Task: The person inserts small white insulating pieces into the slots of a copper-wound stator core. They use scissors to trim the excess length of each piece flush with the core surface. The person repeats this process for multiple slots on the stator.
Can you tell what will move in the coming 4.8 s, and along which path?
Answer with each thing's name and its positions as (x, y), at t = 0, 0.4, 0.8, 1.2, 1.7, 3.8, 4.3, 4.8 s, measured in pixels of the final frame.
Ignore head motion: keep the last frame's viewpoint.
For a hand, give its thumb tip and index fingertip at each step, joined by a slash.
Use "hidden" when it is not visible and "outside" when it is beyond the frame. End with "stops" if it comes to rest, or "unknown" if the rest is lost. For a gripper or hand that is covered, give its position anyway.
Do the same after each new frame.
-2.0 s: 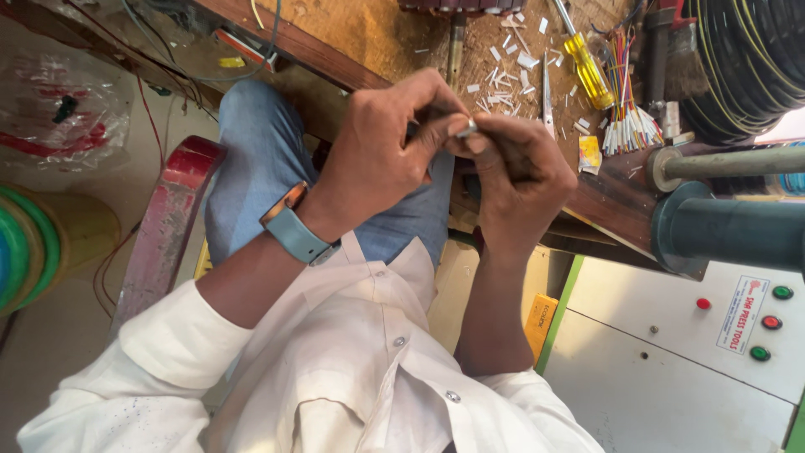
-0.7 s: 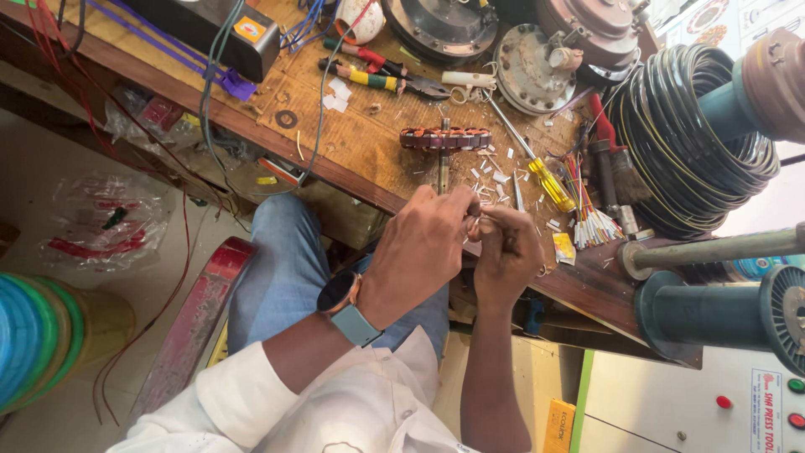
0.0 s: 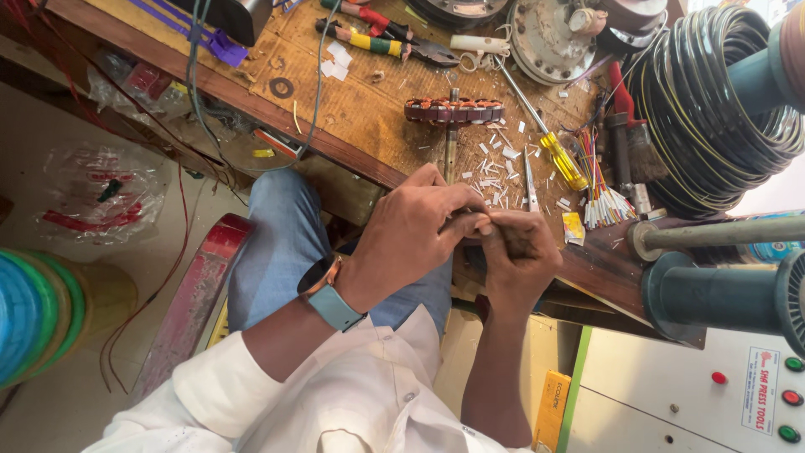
copper-wound stator with shaft: (454, 112) (454, 112) (454, 112) (454, 112) (454, 112) hidden hidden (466, 123)
small white insulating piece: hidden hidden hidden hidden hidden (561, 245) (508, 140) (493, 135)
left hand: (482, 225)/(478, 212) (479, 222)/(476, 213) (467, 212)/(463, 206) (471, 209)/(472, 198) (474, 197)/(465, 184) unknown
right hand: (485, 221)/(497, 219) (481, 222)/(496, 225) (482, 213)/(487, 209) (489, 200)/(484, 198) (475, 201)/(487, 189) (569, 248)/(571, 240) (510, 139)/(516, 138) (496, 137)/(501, 137)

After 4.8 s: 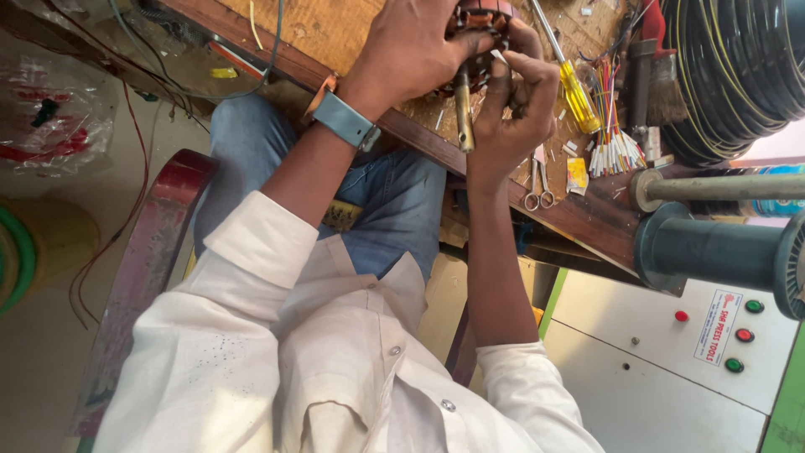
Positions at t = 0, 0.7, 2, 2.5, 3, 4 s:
copper-wound stator with shaft: (465, 40) (471, 38) hidden (468, 47) (468, 58) (479, 59)
small white insulating piece: (498, 57) (498, 63) (522, 37) (506, 41) (503, 54) (501, 56)
right hand: (502, 59)/(508, 59) (497, 65)/(509, 67) (530, 43)/(536, 40) (520, 50)/(521, 41) (512, 54)/(519, 46) (519, 68)/(518, 61)

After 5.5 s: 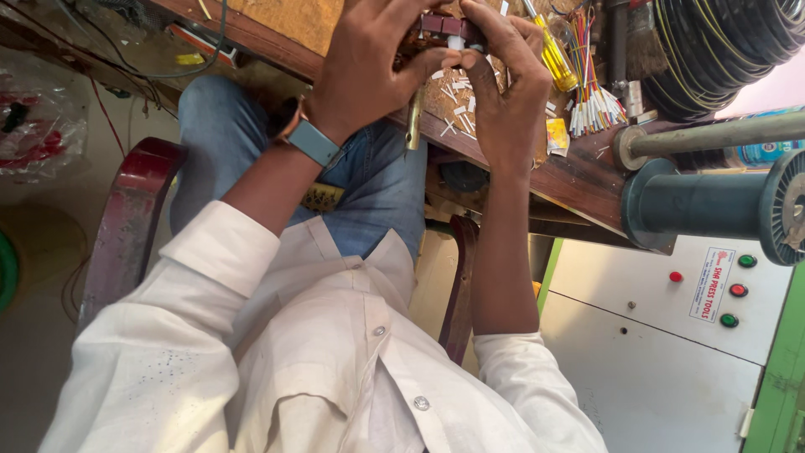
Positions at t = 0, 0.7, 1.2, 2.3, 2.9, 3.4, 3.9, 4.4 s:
copper-wound stator with shaft: (434, 29) (432, 51) (446, 50) (448, 16) (444, 60) (432, 65) (438, 64) (447, 33)
small white insulating piece: (455, 43) (447, 61) (464, 53) (467, 16) (457, 69) (441, 76) hidden hidden
left hand: (455, 60)/outside (451, 65)/(428, 20) (457, 31)/(455, 6) (453, 8)/outside (447, 75)/(440, 26) (440, 79)/(424, 31) (448, 75)/(430, 34) (442, 66)/outside
right hand: (455, 53)/(472, 5) (446, 66)/(461, 28) (467, 62)/(479, 22) (468, 16)/(489, 1) (452, 75)/(474, 32) (439, 80)/(459, 41) (455, 69)/(466, 42) (482, 30)/(489, 1)

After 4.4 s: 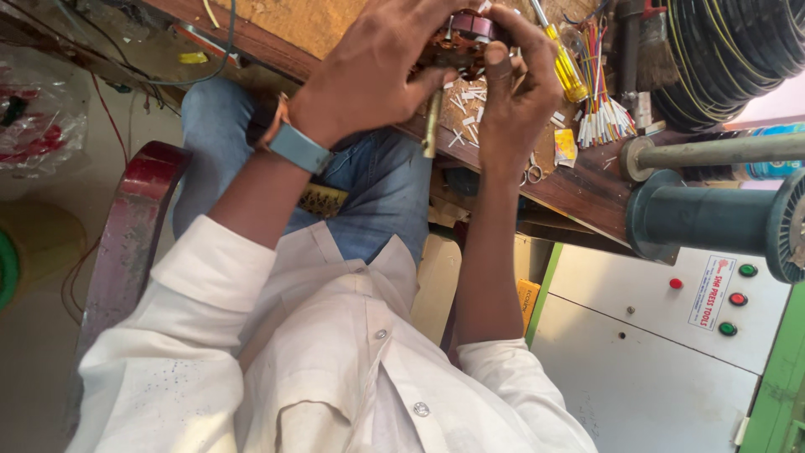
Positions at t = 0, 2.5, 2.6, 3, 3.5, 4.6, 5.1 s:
copper-wound stator with shaft: (455, 40) (432, 4) stops
steel scissors: (533, 164) (533, 164) (533, 164) (533, 164) (515, 149) (419, 178) (424, 170)
small white insulating piece: hidden hidden hidden (346, 95) (398, 87) (435, 133) (432, 82)
right hand: (492, 39)/(499, 8) (577, 190)/(578, 173) (571, 190)/(570, 174) (522, 167)/(548, 158) (520, 202)/(556, 168) (412, 272)/(396, 214) (420, 260)/(407, 211)

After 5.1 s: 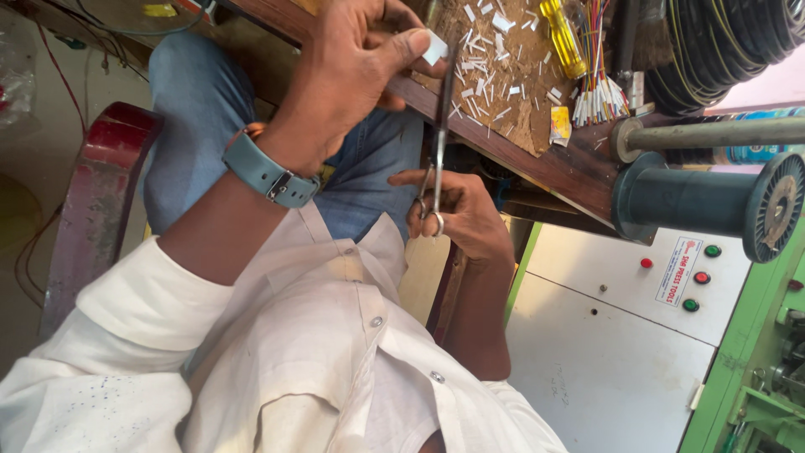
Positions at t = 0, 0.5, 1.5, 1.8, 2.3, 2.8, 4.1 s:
steel scissors: (440, 136) (450, 128) (427, 126) (510, 129) (546, 68) stops
small white insulating piece: (433, 48) (455, 52) (433, 61) (426, 27) (467, 104) (466, 114) hidden
left hand: (427, 35)/(425, 30) (449, 40)/(463, 29) (434, 38)/(430, 43) (417, 29)/(432, 6) (465, 97)/(469, 82) (462, 113)/(452, 97) (501, 98)/(497, 95)
right hand: (415, 235)/(399, 186) (430, 231)/(398, 166) (389, 223)/(384, 182) (451, 191)/(459, 143) (525, 125)/(527, 100) (468, 117)/(481, 109) (493, 91)/(512, 107)

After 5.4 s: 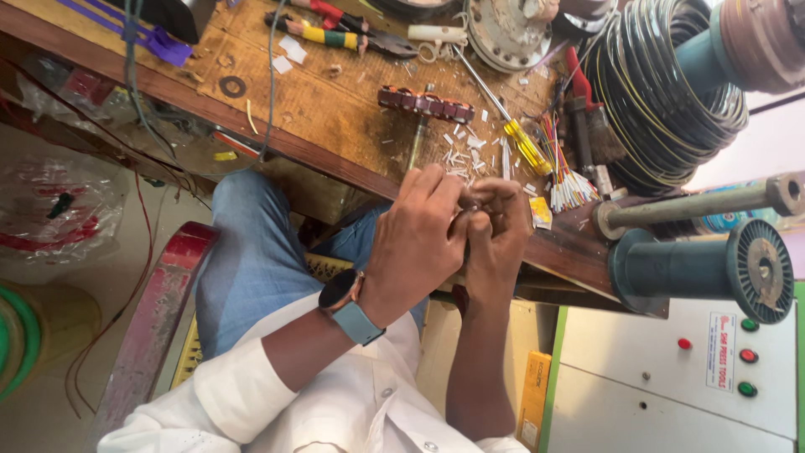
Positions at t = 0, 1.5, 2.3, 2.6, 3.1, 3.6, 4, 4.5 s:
small white insulating piece: hidden hidden hidden hidden hidden hidden (497, 228) (535, 220)
left hand: (465, 213)/(459, 198) (468, 222)/(461, 212) (448, 214)/(445, 208) (462, 211)/(452, 207) (461, 221)/(452, 205) (464, 259)/(484, 245) (474, 217)/(483, 185) (442, 120)/(434, 95)
right hand: (483, 204)/(482, 185) (470, 221)/(481, 226) (467, 209)/(466, 202) (472, 207)/(468, 203) (466, 217)/(468, 210) (491, 247)/(483, 242) (503, 232)/(494, 223) (541, 228)/(541, 218)

